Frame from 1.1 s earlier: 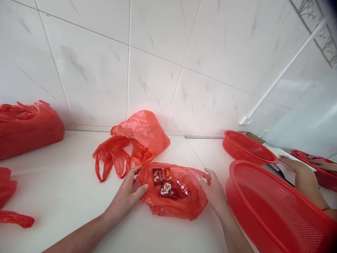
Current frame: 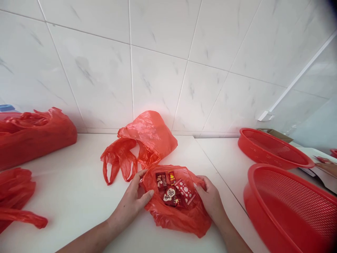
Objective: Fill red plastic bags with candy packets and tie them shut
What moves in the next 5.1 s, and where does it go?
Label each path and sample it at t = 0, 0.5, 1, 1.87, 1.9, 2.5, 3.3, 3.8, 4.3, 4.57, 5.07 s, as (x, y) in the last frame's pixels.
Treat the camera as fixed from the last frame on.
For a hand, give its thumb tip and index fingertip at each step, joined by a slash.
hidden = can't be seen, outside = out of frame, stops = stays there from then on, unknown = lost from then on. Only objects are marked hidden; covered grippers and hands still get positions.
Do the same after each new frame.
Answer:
red plastic bag: (176, 200) (178, 199) (178, 199) (179, 195) (179, 196) (178, 196) (179, 196) (179, 197) (178, 194) (179, 194) (180, 197)
left hand: (153, 187)/(150, 171) (153, 186)/(151, 171) (152, 187)/(150, 171) (152, 192)/(149, 172) (152, 192)/(149, 172) (152, 191)/(149, 171) (152, 190)/(150, 175) (152, 190)/(150, 175) (148, 193)/(153, 181) (135, 157)/(139, 132) unknown

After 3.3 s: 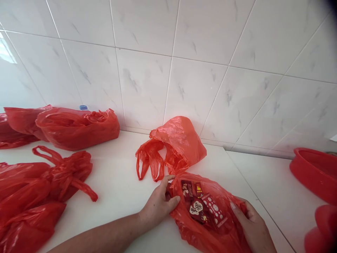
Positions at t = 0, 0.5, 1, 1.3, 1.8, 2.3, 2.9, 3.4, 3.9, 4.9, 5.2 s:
red plastic bag: (208, 213) (208, 213) (206, 210) (205, 209) (207, 213) (206, 216) (213, 217) (220, 205) (223, 203) (224, 221) (222, 225)
left hand: (181, 196)/(179, 181) (181, 196)/(178, 180) (175, 198)/(181, 187) (171, 160)/(175, 136) unknown
right hand: (231, 201)/(229, 198) (231, 202)/(228, 199) (231, 202)/(228, 198) (232, 202)/(228, 198) (232, 202)/(230, 199) (232, 203)/(229, 198) (256, 200)/(259, 217) (325, 168)/(320, 171) (298, 160)/(259, 157) (263, 171)/(223, 180) (228, 188)/(220, 165)

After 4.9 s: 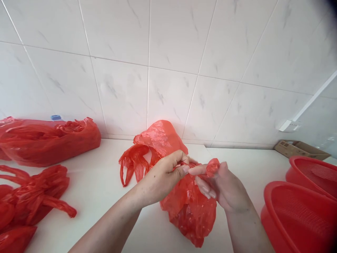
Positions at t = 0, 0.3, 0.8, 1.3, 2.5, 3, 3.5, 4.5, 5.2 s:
red plastic bag: (190, 205) (190, 209) (187, 206) (191, 206) (48, 239) outside outside stops
red plastic bag: (134, 162) (134, 162) (134, 162) (134, 162) (134, 162) (134, 162) (133, 163) (175, 209) (174, 227)
left hand: (186, 165)/(185, 173) (187, 162)/(182, 170) (188, 166)/(182, 173) (186, 180)/(186, 186) (51, 212)/(93, 201) outside/(4, 177) (129, 168)/(127, 159) (148, 207)/(143, 207) unknown
right hand: (214, 160)/(189, 172) (195, 178)/(190, 160) (196, 172)/(190, 161) (199, 160)/(191, 157) unknown

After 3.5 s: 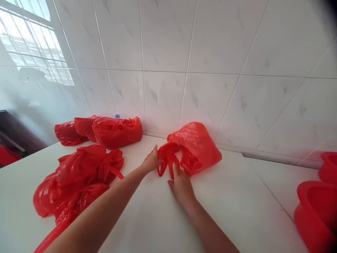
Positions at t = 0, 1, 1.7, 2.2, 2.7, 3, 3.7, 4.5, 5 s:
red plastic bag: (168, 156) (213, 201) (210, 219) (208, 229) (210, 232) (210, 211) (214, 204) (206, 205) (207, 194)
left hand: (165, 160)/(163, 153) (186, 193)/(182, 192) unknown

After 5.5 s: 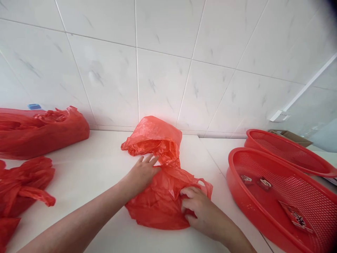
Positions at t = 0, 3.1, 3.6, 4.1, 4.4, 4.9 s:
red plastic bag: (166, 198) hidden hidden (170, 202) (163, 206) (162, 201)
handful of candy packets: (266, 186) hidden hidden (236, 168) (175, 197) (172, 191)

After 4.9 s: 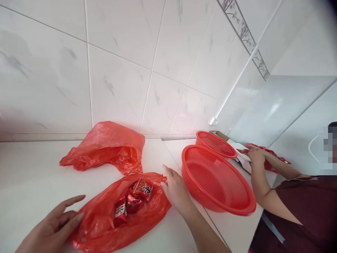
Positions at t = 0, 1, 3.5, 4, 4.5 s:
red plastic bag: (121, 214) (122, 183) (105, 217) hidden hidden
right hand: (165, 182)/(162, 168) (177, 139)/(173, 143) unknown

